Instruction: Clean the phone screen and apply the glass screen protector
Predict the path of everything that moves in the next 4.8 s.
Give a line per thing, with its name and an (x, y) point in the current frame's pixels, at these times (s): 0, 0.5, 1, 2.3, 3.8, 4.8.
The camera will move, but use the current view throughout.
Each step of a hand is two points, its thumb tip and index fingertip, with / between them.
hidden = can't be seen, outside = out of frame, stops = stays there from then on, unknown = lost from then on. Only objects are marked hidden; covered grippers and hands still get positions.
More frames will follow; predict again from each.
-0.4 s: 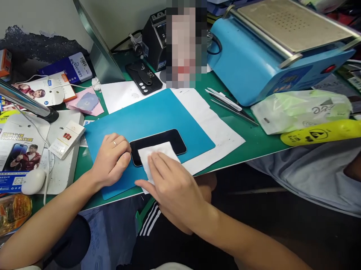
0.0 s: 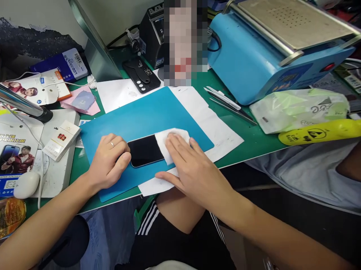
white cleaning wipe: (171, 144) (137, 150) (146, 141) (164, 138) (136, 140) (162, 138)
left hand: (128, 152)/(124, 162) (115, 153)/(125, 151) (118, 151)/(127, 144) (150, 188)/(147, 134) (131, 153)/(135, 128) (133, 148)/(139, 130)
right hand: (154, 173)/(165, 139) (119, 196)/(129, 151) (124, 184)/(138, 137) (157, 176)/(159, 138) (111, 203)/(117, 148) (150, 180)/(155, 137)

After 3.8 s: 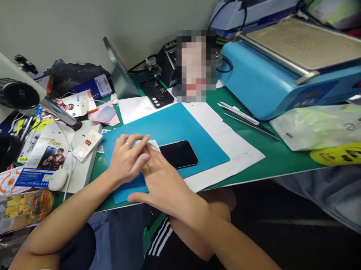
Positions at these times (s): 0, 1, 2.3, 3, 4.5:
white cleaning wipe: (151, 148) (176, 147) (179, 150) (180, 151) (159, 163)
left hand: (147, 158)/(152, 136) (149, 154)/(155, 138) (151, 157)/(155, 140) (150, 157)/(151, 133) (138, 149)/(146, 134)
right hand: (126, 203)/(134, 153) (163, 185)/(170, 146) (180, 158)/(176, 157) (177, 158)/(183, 155) (155, 169)/(162, 161)

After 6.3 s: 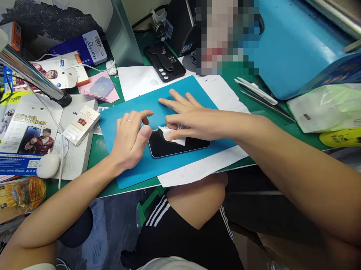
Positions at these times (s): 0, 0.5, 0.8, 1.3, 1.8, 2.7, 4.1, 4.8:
white cleaning wipe: (173, 136) (155, 125) (152, 106) (147, 107) stops
cracked glass screen protector: (179, 141) (179, 141) (179, 141) (179, 141) (179, 141) (176, 142) (176, 117) (191, 107)
left hand: (151, 128)/(155, 117) (140, 125)/(146, 110) (156, 138)/(146, 126) (158, 157)/(154, 114) (158, 156)/(156, 114) (159, 156)/(156, 111) (158, 134)/(150, 111) (154, 130)/(152, 114)
right hand: (165, 138)/(178, 133) (149, 118)/(147, 121) (157, 104)/(153, 105) (153, 132)/(148, 139) (155, 132)/(150, 139) (148, 130)/(148, 135) (211, 104)/(203, 108) (359, 135)/outside

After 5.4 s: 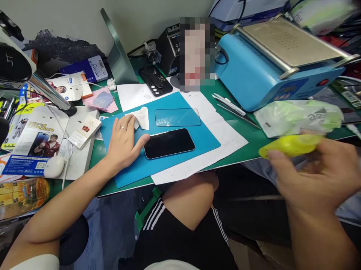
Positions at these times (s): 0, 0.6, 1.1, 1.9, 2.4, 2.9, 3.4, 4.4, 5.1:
white cleaning wipe: (138, 119) (150, 119) stops
yellow squeeze bottle with needle tip: (237, 141) (188, 142) (186, 143) (189, 143) (189, 143) (185, 144) (196, 142) (213, 139) (219, 138)
left hand: (148, 135)/(139, 119) (141, 135)/(143, 131) (151, 138)/(152, 127) (152, 135)/(146, 123) (153, 138)/(148, 128) (151, 137)/(151, 128) (152, 138)/(152, 130) (154, 140)/(151, 127) (155, 140)/(148, 124)

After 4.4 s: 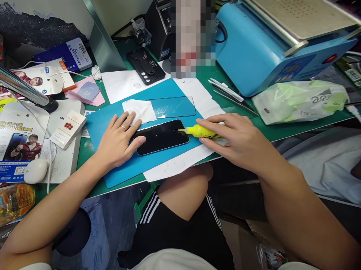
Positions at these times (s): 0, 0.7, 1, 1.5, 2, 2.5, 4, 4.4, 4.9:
white cleaning wipe: (140, 111) (140, 111) (137, 109) (135, 120) (132, 127) (142, 128) (173, 130) (173, 130) (168, 132)
yellow squeeze bottle with needle tip: (208, 131) (213, 130) (212, 130) (248, 112) (262, 109) (267, 112) stops
left hand: (144, 136)/(141, 121) (144, 136)/(138, 117) (141, 137)/(138, 113) (131, 129)/(136, 121) (129, 129)/(135, 123) (134, 133)/(141, 125) (135, 134)/(141, 129) stops
right hand: (205, 136)/(192, 118) (210, 136)/(198, 116) (208, 136)/(199, 120) (235, 121)/(243, 105) (249, 116)/(279, 97) (177, 148)/(183, 120) (171, 156)/(169, 141) (171, 154)/(167, 137) (172, 151)/(170, 133)

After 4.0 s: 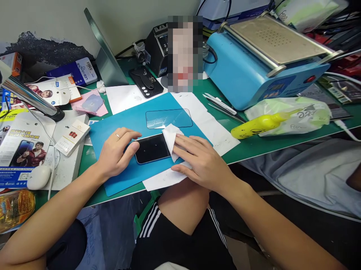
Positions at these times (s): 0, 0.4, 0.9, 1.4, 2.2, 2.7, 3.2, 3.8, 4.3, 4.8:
white cleaning wipe: (172, 140) (172, 140) (168, 142) (167, 145) (157, 141) (148, 144) (142, 149) (142, 146) (170, 138) (180, 148)
left hand: (136, 143)/(142, 139) (137, 143)/(142, 138) (137, 143)/(143, 139) (137, 142)/(142, 138) (136, 142)/(142, 138) (132, 139)/(139, 133) (129, 136)/(136, 131) (128, 135)/(137, 131) (131, 140)/(137, 133) (130, 138)/(135, 128)
right hand: (171, 165)/(168, 150) (170, 163)/(167, 147) (171, 160)/(169, 142) (167, 166)/(167, 143) (144, 177)/(150, 141) (130, 180)/(142, 141) (126, 187)/(135, 146) (121, 185)/(133, 145) (157, 173)/(165, 138) (164, 179)/(171, 141)

